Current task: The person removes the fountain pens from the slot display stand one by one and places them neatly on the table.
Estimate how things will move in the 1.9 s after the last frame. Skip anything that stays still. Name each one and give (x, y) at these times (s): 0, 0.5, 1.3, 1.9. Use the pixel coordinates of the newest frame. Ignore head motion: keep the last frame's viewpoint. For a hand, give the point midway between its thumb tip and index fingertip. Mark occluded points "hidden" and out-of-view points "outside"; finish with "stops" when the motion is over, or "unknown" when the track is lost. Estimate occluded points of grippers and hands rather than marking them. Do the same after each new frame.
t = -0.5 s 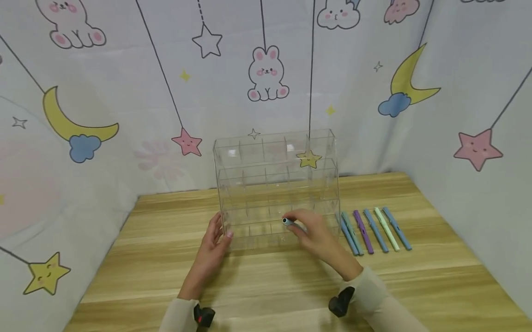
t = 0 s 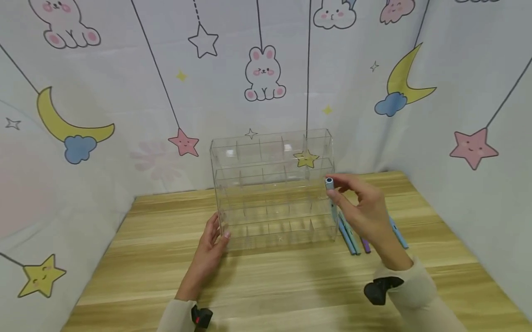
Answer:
light blue fountain pen: (332, 200) (382, 196) (404, 224) (402, 227)
right hand: (322, 186) (370, 172) (386, 198) (383, 203)

